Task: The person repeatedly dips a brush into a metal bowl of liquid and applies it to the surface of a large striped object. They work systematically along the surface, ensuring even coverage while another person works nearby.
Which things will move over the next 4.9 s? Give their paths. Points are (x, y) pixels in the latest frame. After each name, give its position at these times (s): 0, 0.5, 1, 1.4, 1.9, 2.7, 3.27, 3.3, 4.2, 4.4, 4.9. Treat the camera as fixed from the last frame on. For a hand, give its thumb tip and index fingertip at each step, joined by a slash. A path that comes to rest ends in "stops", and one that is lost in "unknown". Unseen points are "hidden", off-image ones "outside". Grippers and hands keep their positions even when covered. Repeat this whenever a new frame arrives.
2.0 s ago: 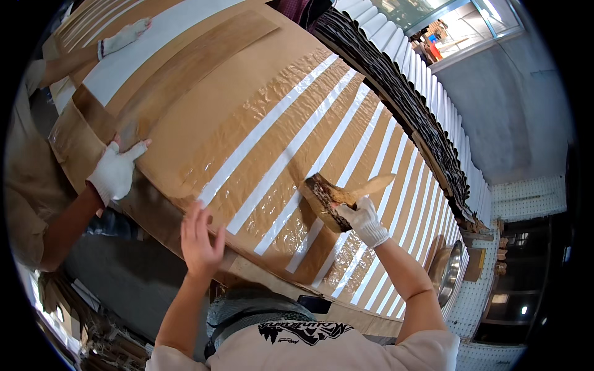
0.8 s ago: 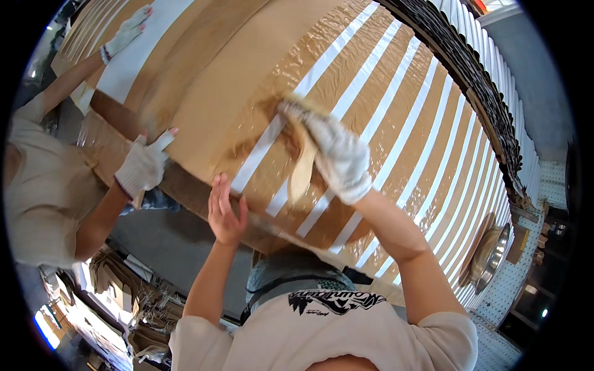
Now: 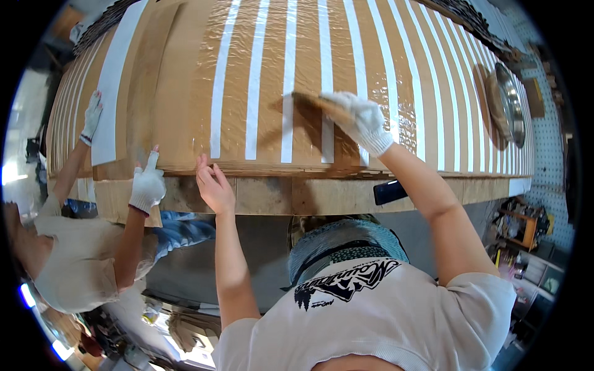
wide wooden brush: (322, 106) (363, 153) (450, 223) (438, 271) (441, 288) (503, 207) (523, 169) (523, 167) (518, 119) stops
left hand: (216, 166)/(213, 170) (198, 173)/(203, 188) unknown
right hand: (330, 113)/(318, 97) (371, 155)/(368, 135) (454, 226)/(452, 222) (442, 276)/(440, 269) (442, 293)/(442, 289) (509, 213)/(504, 206) (527, 166)/(521, 162) (528, 164)/(522, 161) (526, 122)/(518, 116) stops

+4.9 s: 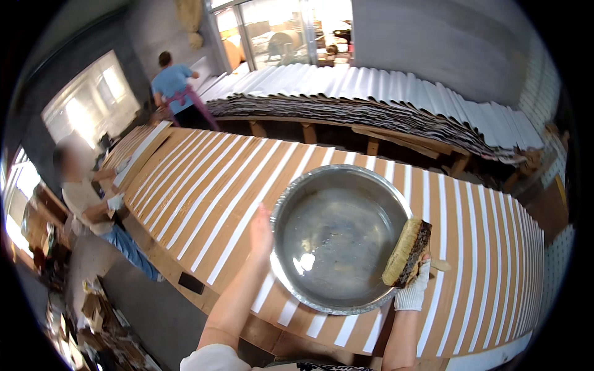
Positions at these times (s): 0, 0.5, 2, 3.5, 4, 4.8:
wide wooden brush: (410, 253) (506, 267) (492, 277) (223, 226) (198, 216) (246, 161)
large metal bowl: (341, 239) (459, 271) (483, 275) stops
left hand: (261, 204)/(277, 216) (369, 240)/(382, 260) unknown
right hand: (429, 256)/(420, 247) (523, 269)/(514, 259) (500, 270)/(499, 266) (226, 223)/(232, 221) (198, 223)/(208, 218) (247, 164)/(256, 159)

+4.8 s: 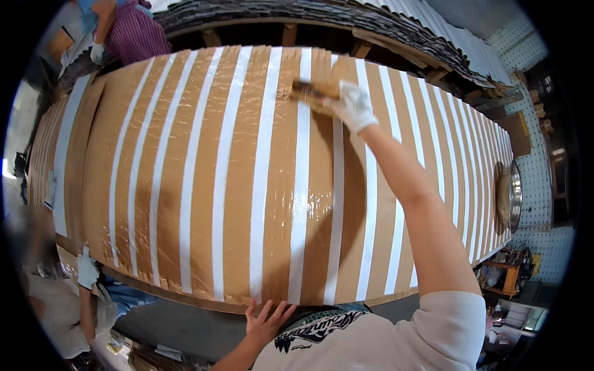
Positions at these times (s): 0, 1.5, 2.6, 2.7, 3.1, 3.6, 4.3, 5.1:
wide wooden brush: (316, 94) (301, 277) (347, 122) (341, 84) (341, 81) (378, 266) (396, 236) (373, 79)
left hand: (283, 315)/(294, 304) (255, 302)/(249, 291) (293, 301)/(245, 297) (292, 306)/(244, 302) (291, 309)/(245, 302) (287, 295)/(248, 290) (292, 294)/(261, 300) (289, 312)/(241, 305)
right hand: (325, 100)/(338, 90) (322, 278)/(314, 268) (358, 133)/(367, 123) (351, 93)/(358, 86) (354, 87)/(358, 81) (383, 275)/(383, 264) (405, 243)/(406, 234) (382, 88)/(388, 78)

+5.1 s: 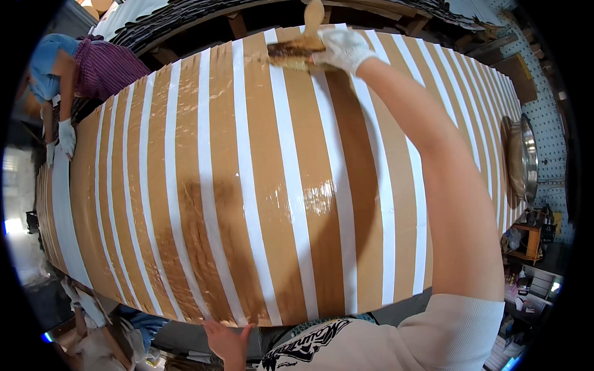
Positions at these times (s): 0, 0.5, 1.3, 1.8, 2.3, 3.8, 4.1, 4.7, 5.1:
wide wooden brush: (301, 51) (337, 149) (374, 284) (290, 302) (297, 306) (307, 2) (254, 47) (214, 50) (196, 56)
left hand: (254, 327)/(209, 322) (249, 323)/(207, 319) (252, 312)/(227, 317) (255, 308)/(226, 310) (250, 316)/(226, 311) (243, 318)/(211, 309) (251, 325)/(217, 316) (254, 323)/(213, 314) (258, 323)/(220, 316)
right hand: (316, 58)/(323, 42) (353, 140)/(361, 138) (389, 285)/(382, 275) (314, 302)/(300, 295) (321, 306)/(304, 297) (316, 14)/(326, 5) (272, 51)/(277, 35) (230, 52)/(235, 39) (209, 57)/(213, 42)

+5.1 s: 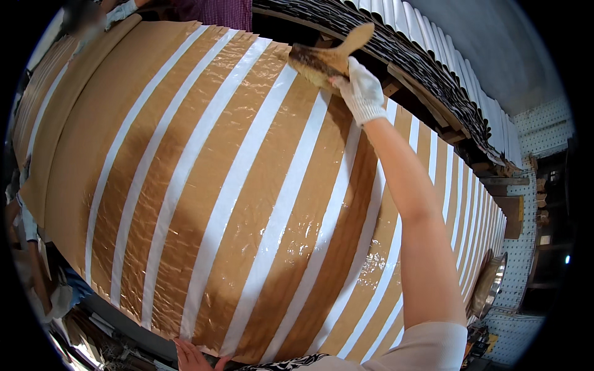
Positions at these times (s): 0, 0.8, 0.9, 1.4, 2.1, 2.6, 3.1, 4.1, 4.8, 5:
wide wooden brush: (322, 63) (286, 132) (281, 215) (260, 356) (258, 350) (367, 306) (347, 304) (398, 135) (270, 85) (142, 123)
left hand: (229, 355)/(188, 336) (232, 359)/(191, 343) (233, 358)/(193, 341) (228, 358)/(202, 343) (176, 322)/(139, 298) (180, 323)/(134, 297) (184, 325)/(135, 297) (173, 328)/(130, 302) (189, 333)/(141, 308) (193, 335)/(144, 311)
right hand: (333, 75)/(347, 65) (312, 143)/(307, 128) (307, 226)/(302, 205) (290, 362)/(280, 347) (266, 358)/(264, 347) (365, 325)/(369, 318) (346, 315)/(357, 299) (406, 136)/(407, 140) (298, 100)/(315, 103) (150, 111)/(174, 106)

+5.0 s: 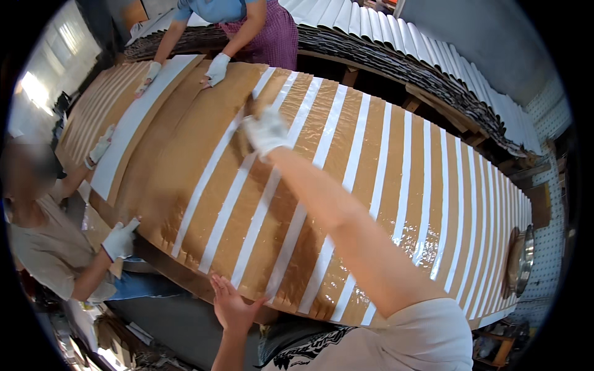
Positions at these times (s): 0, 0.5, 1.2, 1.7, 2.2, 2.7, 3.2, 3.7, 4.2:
wide wooden brush: (249, 125) (431, 185) (254, 171) (456, 254) (313, 244) (434, 283) (229, 245) (435, 304) (322, 270)
left hand: (267, 299)/(222, 278) (258, 297)/(215, 275) (265, 292)/(222, 272) (259, 288)/(218, 268) (260, 288)/(217, 264) (251, 290)/(227, 272) (226, 288)/(229, 274) (223, 291)/(228, 276) (220, 288)/(224, 270)
right hand: (258, 117)/(270, 117) (432, 181)/(433, 182) (265, 170)/(284, 170) (459, 250)/(460, 256) (322, 258)/(332, 249) (433, 285)/(438, 282) (238, 255)/(250, 254) (434, 301)/(444, 306) (321, 286)/(333, 274)

